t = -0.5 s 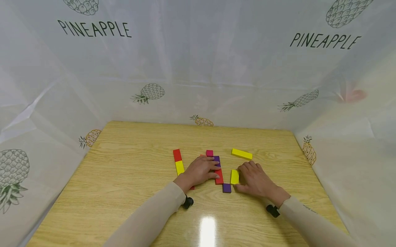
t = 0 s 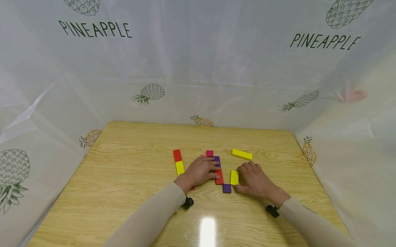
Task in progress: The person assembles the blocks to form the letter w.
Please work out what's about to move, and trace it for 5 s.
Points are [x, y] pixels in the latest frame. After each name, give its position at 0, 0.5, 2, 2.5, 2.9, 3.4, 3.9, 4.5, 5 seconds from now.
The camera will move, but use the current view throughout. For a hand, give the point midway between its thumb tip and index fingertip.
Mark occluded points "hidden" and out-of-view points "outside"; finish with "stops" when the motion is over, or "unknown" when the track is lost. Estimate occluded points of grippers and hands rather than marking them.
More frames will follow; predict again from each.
long yellow block: [242, 154] [242, 154] [242, 154] [242, 154] [246, 156] [250, 159] [245, 161] stops
right hand: [239, 181] [239, 181] [249, 159] [253, 160] [257, 161] [259, 169] [251, 171] [248, 163] [249, 161]

